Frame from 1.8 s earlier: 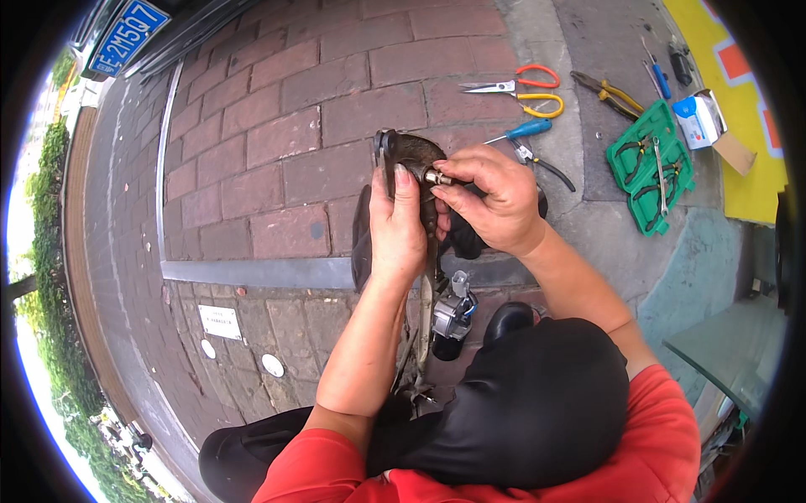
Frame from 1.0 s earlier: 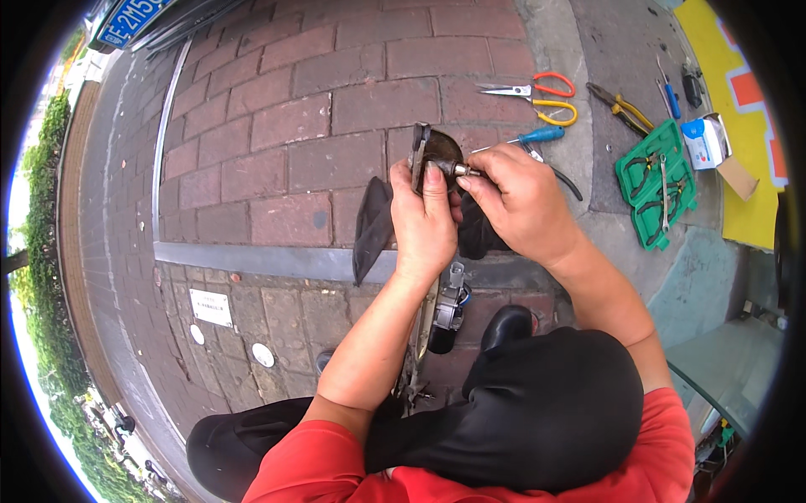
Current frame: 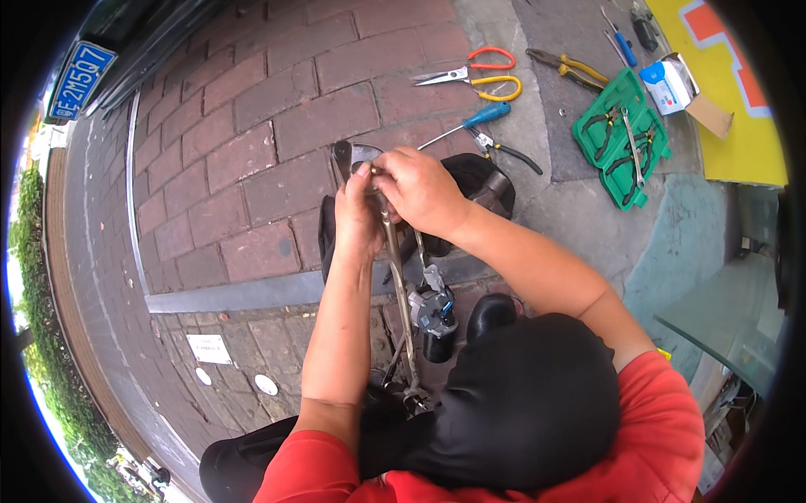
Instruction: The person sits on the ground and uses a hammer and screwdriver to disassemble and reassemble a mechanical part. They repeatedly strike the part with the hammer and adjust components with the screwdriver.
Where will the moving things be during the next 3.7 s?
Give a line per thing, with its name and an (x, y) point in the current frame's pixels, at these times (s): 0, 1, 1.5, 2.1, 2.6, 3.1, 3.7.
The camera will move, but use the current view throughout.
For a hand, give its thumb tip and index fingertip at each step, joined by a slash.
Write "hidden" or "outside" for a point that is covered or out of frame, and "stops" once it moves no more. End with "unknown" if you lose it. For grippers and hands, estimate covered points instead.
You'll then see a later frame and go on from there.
large blue-handled screwdriver: (470, 123) (470, 123) (470, 123) (470, 123) (481, 114) (438, 136) (343, 150)
left hand: (359, 165)/(381, 174) (340, 172)/(369, 176) (337, 170)/(370, 177) (336, 177)/(365, 177) (361, 179)/(364, 186) (380, 166)/(365, 171) (378, 166)/(347, 160)
right hand: (377, 181)/(377, 168) (351, 167)/(354, 172) (344, 167)/(351, 171) (390, 145)/(390, 141) (490, 123)/(489, 108) (468, 143)/(459, 118) (355, 134)/(351, 122)

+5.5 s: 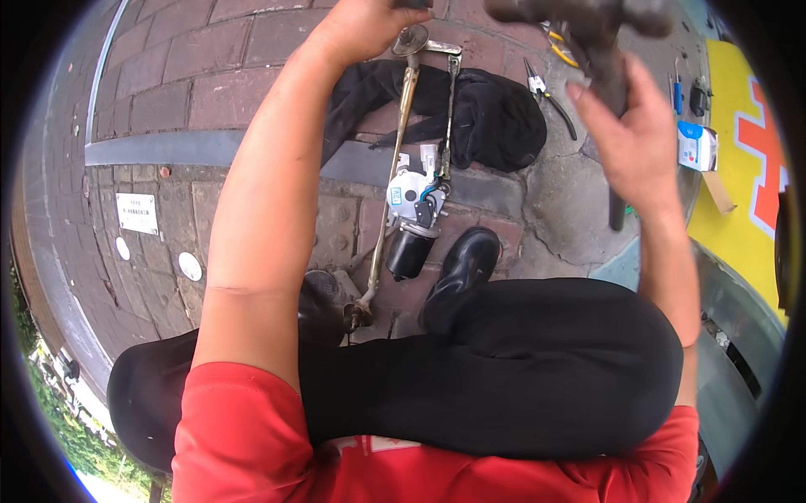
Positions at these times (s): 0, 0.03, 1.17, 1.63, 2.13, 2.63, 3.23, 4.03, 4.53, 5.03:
large blue-handled screwdriver: (411, 6) (411, 6) outside outside outside outside outside outside outside outside
ball-peen hammer: (609, 82) (616, 64) (611, 15) (605, 0) hidden hidden hidden (620, 32) (630, 54) (622, 39)
left hand: (421, 18)/(423, 9) (422, 17)/(422, 8) outside outside (407, 1)/outside outside (428, 7)/outside outside (402, 0)/outside (407, 3)/outside
right hand: (576, 95)/(584, 76) (577, 77)/(585, 56) (569, 4)/(576, 1) outside outside outside unknown

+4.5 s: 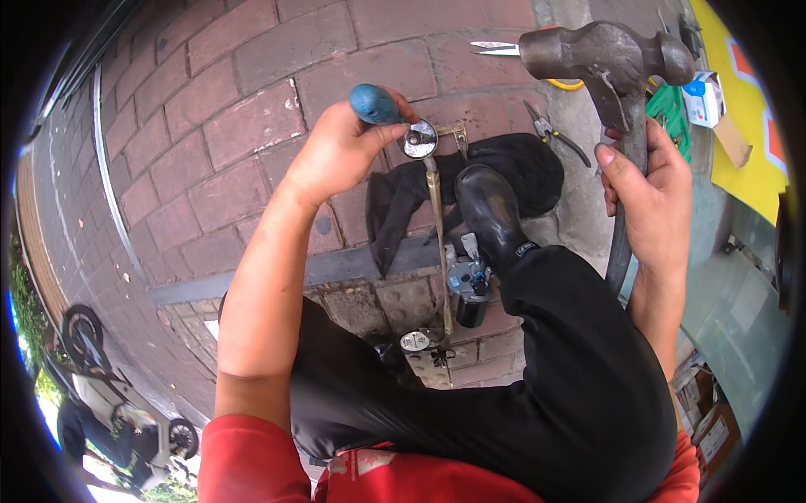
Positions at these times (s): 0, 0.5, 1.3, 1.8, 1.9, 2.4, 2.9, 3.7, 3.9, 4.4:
large blue-handled screwdriver: (380, 111) (390, 111) (394, 116) (481, 215) (499, 204) (500, 178) (501, 169) (496, 178) (494, 181) (374, 148)
ball-peen hammer: (630, 119) (626, 132) (522, 119) (642, 127) (653, 136) (647, 145) (654, 171) (637, 217) (633, 222) (555, 193)
left hand: (399, 129)/(404, 114) (406, 132)/(410, 118) (412, 134)/(414, 121) (461, 199)/(483, 181) (475, 200)/(497, 180) (478, 181)/(494, 159) (476, 172)/(487, 152) (474, 180)/(485, 161) (470, 182)/(482, 162) (395, 144)/(394, 145)
right hand: (598, 145)/(604, 123) (587, 163)/(602, 108) (529, 154)/(540, 101) (603, 150)/(617, 116) (620, 159)/(630, 126) (616, 175)/(630, 135) (624, 203)/(639, 167) (603, 243)/(620, 210) (596, 249)/(615, 211) (548, 198)/(561, 182)

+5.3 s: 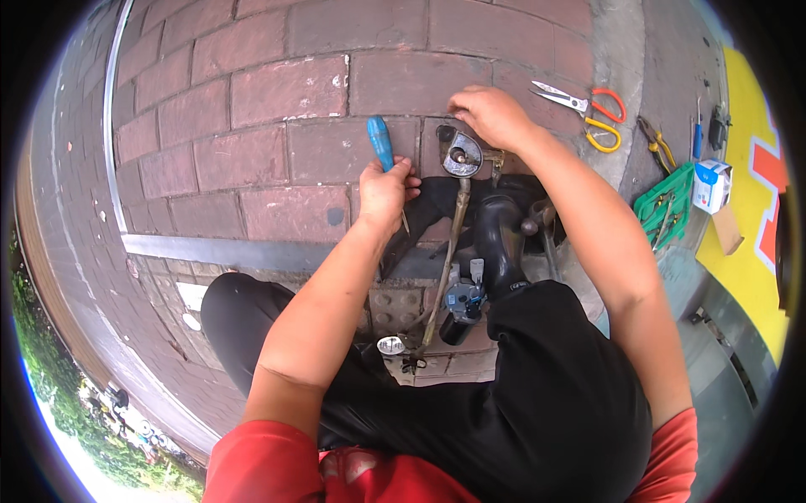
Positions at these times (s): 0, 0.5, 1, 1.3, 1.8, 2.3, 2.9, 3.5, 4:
large blue-handled screwdriver: (387, 161) (369, 132) (368, 130) (371, 129) (373, 133) (373, 132) (360, 140) stops
left hand: (407, 158)/(404, 159) (375, 142)/(359, 137) (373, 146)/(356, 135) (376, 141)/(362, 129) (392, 127)/(381, 111) (394, 126)/(382, 110) (444, 158)/(444, 159) (463, 161)/(461, 155) (459, 157)/(459, 153)
right hand: (459, 115)/(453, 108) (463, 119)/(459, 115) (472, 121)/(467, 117) (471, 122)/(468, 119) (468, 115)/(454, 110) (464, 114)/(462, 108) (472, 131)/(479, 126) (466, 158)/(471, 160) (469, 154)/(471, 157)

